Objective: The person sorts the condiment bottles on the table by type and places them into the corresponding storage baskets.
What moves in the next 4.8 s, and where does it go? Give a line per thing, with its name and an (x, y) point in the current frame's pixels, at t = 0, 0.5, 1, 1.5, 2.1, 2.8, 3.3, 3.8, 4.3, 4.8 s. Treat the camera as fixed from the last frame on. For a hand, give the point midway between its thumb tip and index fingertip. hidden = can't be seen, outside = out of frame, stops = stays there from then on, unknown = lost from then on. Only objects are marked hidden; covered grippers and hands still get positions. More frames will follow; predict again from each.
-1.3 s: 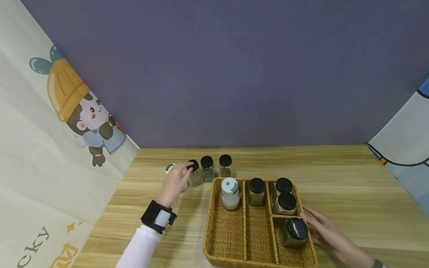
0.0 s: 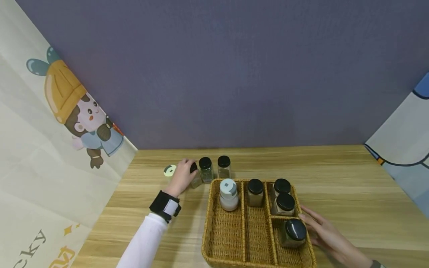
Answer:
black-lidded glass jar of beige spice: (195, 176) (195, 176) (193, 173) (191, 171) (196, 169) (208, 166) (226, 166) (250, 167) (263, 179) (265, 187)
left hand: (199, 166) (199, 167) (196, 165) (194, 162) (201, 161) (216, 157) (236, 158) (260, 162) (273, 173) (276, 182)
right hand: (305, 213) (305, 213) (305, 212) (305, 213) (305, 213) (305, 213) (305, 213) (306, 203) stops

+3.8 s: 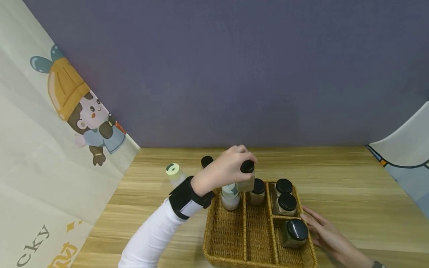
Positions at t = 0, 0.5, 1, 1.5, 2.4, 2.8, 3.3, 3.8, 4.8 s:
black-lidded glass jar of beige spice: (246, 176) (258, 188) (260, 196) (260, 205) (261, 210) (261, 211) (262, 212) (262, 212) (258, 210)
left hand: (258, 170) (270, 183) (273, 193) (273, 202) (273, 210) (272, 211) (273, 213) (273, 213) (269, 204)

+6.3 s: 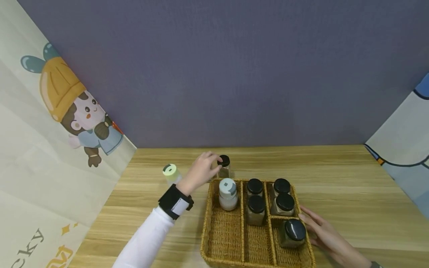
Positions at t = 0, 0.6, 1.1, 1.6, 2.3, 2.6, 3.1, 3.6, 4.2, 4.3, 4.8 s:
black-lidded glass jar of green herbs: (204, 175) (204, 175) (203, 176) (205, 176) (206, 176) (205, 174) (205, 169) (207, 166) (218, 157) (219, 157) (224, 159)
left hand: (223, 165) (213, 167) (210, 166) (212, 167) (212, 168) (211, 165) (211, 160) (212, 157) (224, 149) (225, 149) (230, 150)
right hand: (304, 213) (303, 225) (302, 226) (305, 225) (305, 225) (305, 225) (305, 225) (305, 225) (307, 209) unknown

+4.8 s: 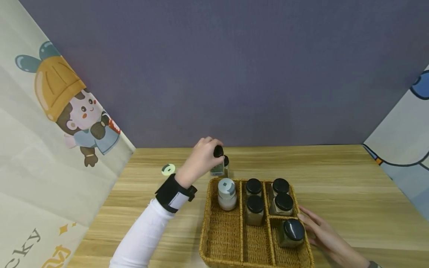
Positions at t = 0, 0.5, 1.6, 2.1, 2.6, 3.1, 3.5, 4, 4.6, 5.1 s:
black-lidded glass jar of green herbs: (218, 161) (214, 164) (232, 181) (242, 193) (250, 208) (261, 227) (270, 238) (280, 249) (287, 256) (288, 262)
left hand: (225, 152) (224, 155) (246, 173) (258, 188) (268, 204) (280, 225) (288, 238) (297, 248) (303, 255) (303, 261)

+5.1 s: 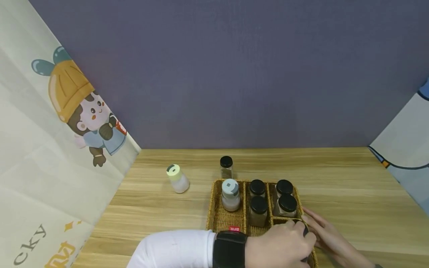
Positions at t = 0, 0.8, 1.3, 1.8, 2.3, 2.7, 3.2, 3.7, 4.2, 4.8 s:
left hand: (315, 260) (316, 261) (315, 262) (315, 259) (315, 264) (307, 258) (281, 197) (255, 168) (235, 154) (233, 158)
right hand: (307, 214) (307, 214) (308, 214) (308, 215) (308, 214) (307, 214) (307, 202) (306, 206) (306, 206) (306, 211)

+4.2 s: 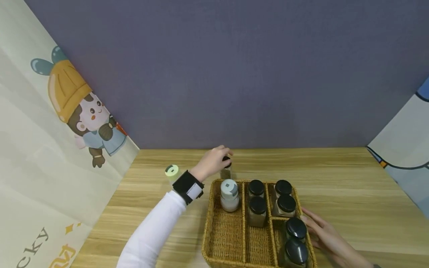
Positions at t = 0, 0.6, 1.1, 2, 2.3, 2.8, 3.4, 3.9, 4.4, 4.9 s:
black-lidded glass jar of brown spice: (226, 168) (226, 168) (222, 179) (223, 179) (224, 179) (226, 177) (224, 171) (231, 157) (230, 156) (242, 154)
left hand: (235, 159) (233, 162) (230, 172) (230, 172) (231, 172) (233, 169) (231, 162) (236, 150) (236, 149) (246, 147)
right hand: (306, 214) (306, 220) (305, 234) (304, 234) (305, 234) (307, 234) (307, 234) (308, 214) (307, 214) (307, 205)

